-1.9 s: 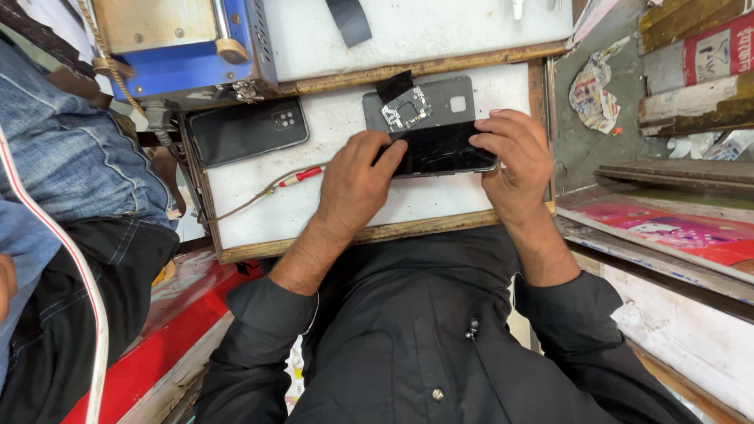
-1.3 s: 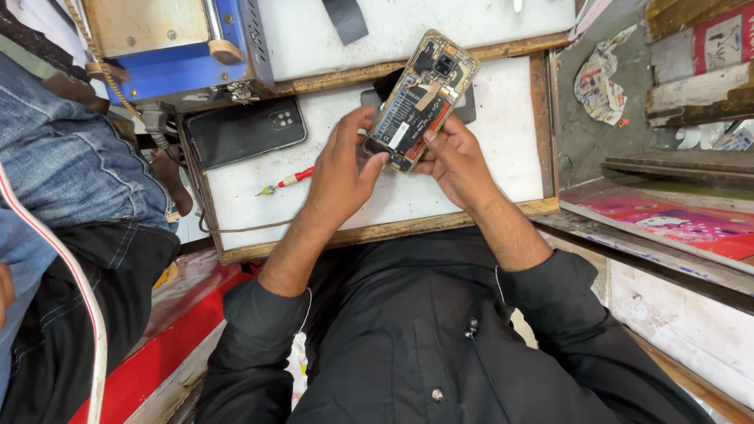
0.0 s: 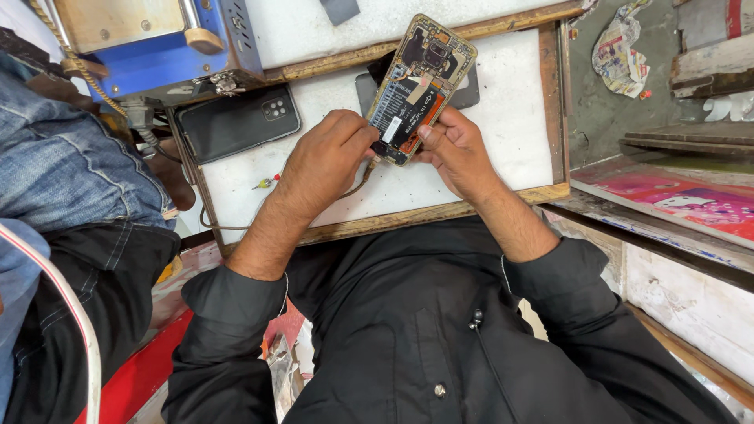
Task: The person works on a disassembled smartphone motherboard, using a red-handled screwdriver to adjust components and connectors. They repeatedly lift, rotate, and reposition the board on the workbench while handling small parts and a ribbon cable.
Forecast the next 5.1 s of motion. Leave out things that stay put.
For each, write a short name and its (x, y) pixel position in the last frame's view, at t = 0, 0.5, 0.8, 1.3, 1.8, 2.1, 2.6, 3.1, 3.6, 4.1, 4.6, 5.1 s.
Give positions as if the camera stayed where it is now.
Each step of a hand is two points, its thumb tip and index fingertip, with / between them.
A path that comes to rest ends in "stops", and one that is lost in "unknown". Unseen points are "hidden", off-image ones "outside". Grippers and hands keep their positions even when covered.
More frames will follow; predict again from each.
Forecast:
opened smartphone with exposed battery and board: (421, 90) (424, 84) (427, 85) (424, 86) (423, 86) (419, 88) (450, 71) (454, 82) (464, 96) (467, 84) (468, 86) (472, 80)
small black speaker module: (388, 151) (391, 146) (398, 150) (398, 152) (399, 154) (397, 155) (413, 130) (395, 129) (398, 129) (399, 132) stops
brown braided charging cable: (242, 227) (247, 223) (263, 220) (264, 219) (252, 225) (245, 228) (255, 217) (276, 212) (283, 203) (287, 199) (280, 196) (281, 194)
left hand: (371, 156)/(373, 136) (380, 164)/(379, 144) (395, 164)/(400, 139) (393, 152)/(395, 140) (396, 163)/(396, 139) (394, 164)/(394, 141) (397, 143)/(396, 108) (407, 129)/(383, 101) (411, 133)/(395, 101) (404, 135)/(386, 87) (397, 123)/(392, 124) (392, 126)/(392, 135)
right hand: (424, 129)/(412, 112) (430, 122)/(419, 105) (429, 122)/(418, 107) (427, 122)/(415, 107) (425, 121)/(412, 106) (423, 124)/(410, 108) (430, 124)/(438, 79) (421, 140)/(431, 98) (423, 145)/(420, 119) (428, 136)/(430, 105) (436, 125)/(427, 112) (443, 117)/(436, 100)

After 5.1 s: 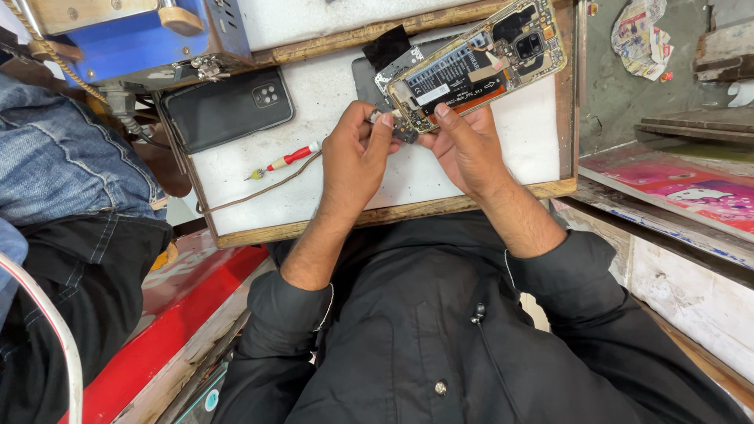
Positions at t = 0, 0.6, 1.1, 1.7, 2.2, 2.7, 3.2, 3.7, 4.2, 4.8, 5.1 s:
opened smartphone with exposed battery and board: (475, 66) (479, 64) (480, 64) (464, 76) (439, 106) (376, 104) (409, 127) (407, 140) (409, 146) (421, 148) (414, 161)
small black speaker module: (395, 127) (359, 110) (370, 81) (363, 84) stops
brown braided charging cable: (271, 187) (258, 195) (262, 194) (276, 214) (267, 226) (194, 238) (269, 218) (272, 217) (276, 213) hidden hidden
left hand: (388, 115)/(388, 124) (342, 99)/(349, 100) (361, 92)/(349, 60) (353, 190)/(347, 170) (390, 195)/(377, 146) (310, 145)/(379, 128) (402, 189)/(387, 131) (411, 183)/(405, 127) (417, 193)/(408, 133) (413, 189)/(402, 131) (387, 162)/(382, 127)
right hand: (442, 106)/(436, 87) (444, 108)/(436, 84) (448, 110)/(435, 88) (425, 135)/(434, 92) (406, 157)/(425, 109) (418, 156)/(416, 105) (435, 155)/(432, 122) (429, 173)/(427, 138) (426, 183)/(422, 155) (441, 179)/(437, 141) (437, 187)/(431, 148)

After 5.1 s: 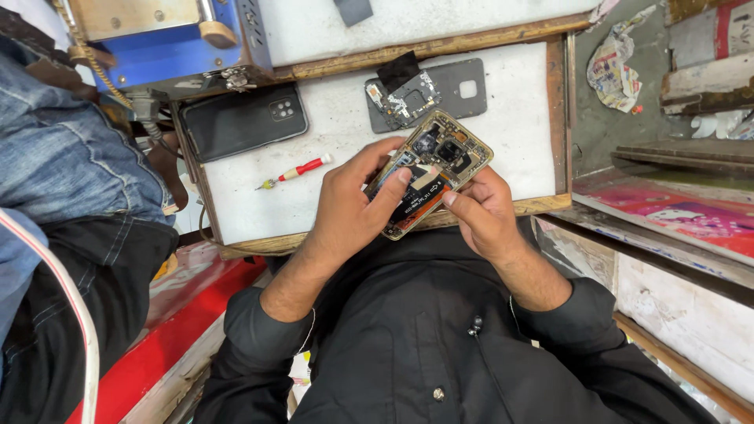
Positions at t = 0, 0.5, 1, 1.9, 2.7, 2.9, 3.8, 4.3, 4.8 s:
opened smartphone with exposed battery and board: (426, 173) (416, 173) (397, 129) (373, 132) (407, 170) stops
brown braided charging cable: hidden hidden (365, 213) (357, 224) (280, 210) stops
left hand: (406, 172)/(402, 141) (416, 161)/(406, 160) (383, 157)/(399, 115) (336, 122)/(393, 106) (415, 208)/(423, 166) (397, 198)/(392, 161) (353, 209)/(347, 188) stops
right hand: (449, 198)/(443, 162) (438, 197)/(431, 167) (479, 161)/(454, 120) (429, 175)/(441, 125) (492, 174)/(469, 157) (485, 172)/(470, 156) (457, 147)/(456, 136) (464, 144)/(462, 139) (457, 139)/(461, 136)

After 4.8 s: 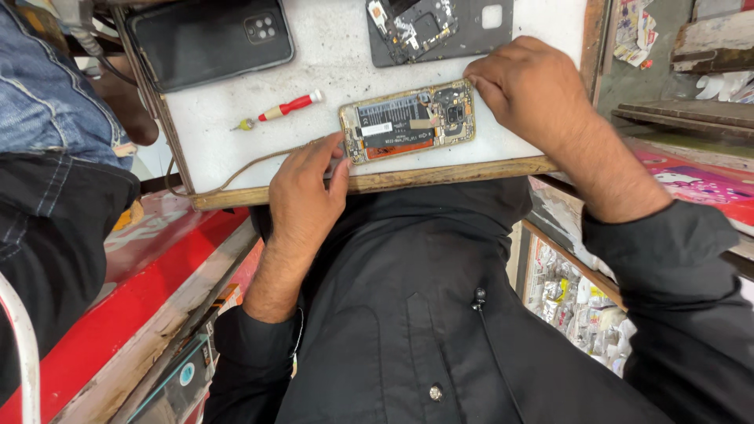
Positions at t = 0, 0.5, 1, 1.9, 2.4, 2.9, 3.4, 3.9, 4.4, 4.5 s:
left hand: (347, 163)/(340, 134) (472, 82)/(463, 77) (470, 77)/(461, 71) (475, 72)/(467, 71) (476, 72)/(468, 69) (471, 68)/(466, 68) (472, 71)/(467, 69) (473, 76)/(468, 70) (483, 73)/(473, 63) (472, 75)/(470, 67)
right hand: (475, 83)/(480, 80) (467, 148)/(489, 104) (463, 148)/(487, 104) (463, 147)/(488, 103) (464, 148)/(488, 102) (464, 148)/(488, 102) (464, 148)/(488, 102) (464, 148)/(486, 105) stops

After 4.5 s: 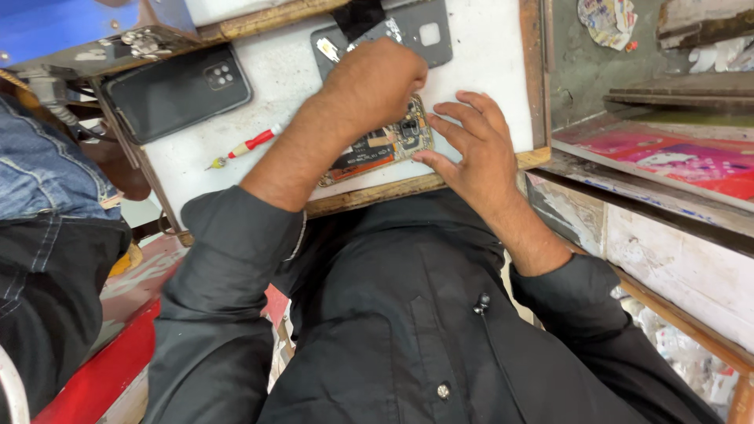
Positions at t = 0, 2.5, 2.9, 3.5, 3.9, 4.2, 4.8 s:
left hand: (417, 91)/(415, 84) (351, 189)/(345, 189) (347, 180)/(329, 158) (357, 186)/(343, 133) (358, 187)/(340, 137) stops

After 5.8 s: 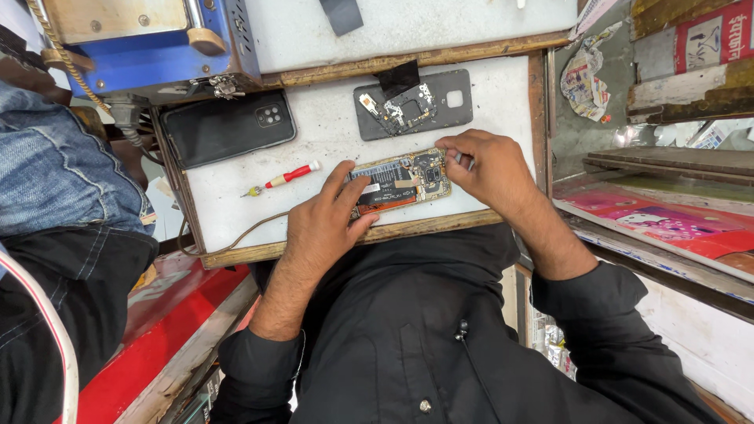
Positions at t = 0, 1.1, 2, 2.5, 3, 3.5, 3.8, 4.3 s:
small thin metal tool: (461, 159) (461, 159) (465, 153) (460, 152) (461, 151) (461, 150) (461, 149) (451, 146)
right hand: (447, 161)/(440, 143) (447, 167)/(438, 146) (448, 152)/(442, 142) (447, 152)/(443, 143) (447, 151)/(442, 142) (445, 149)/(443, 143) (447, 153)/(444, 145) (445, 145)/(443, 142)

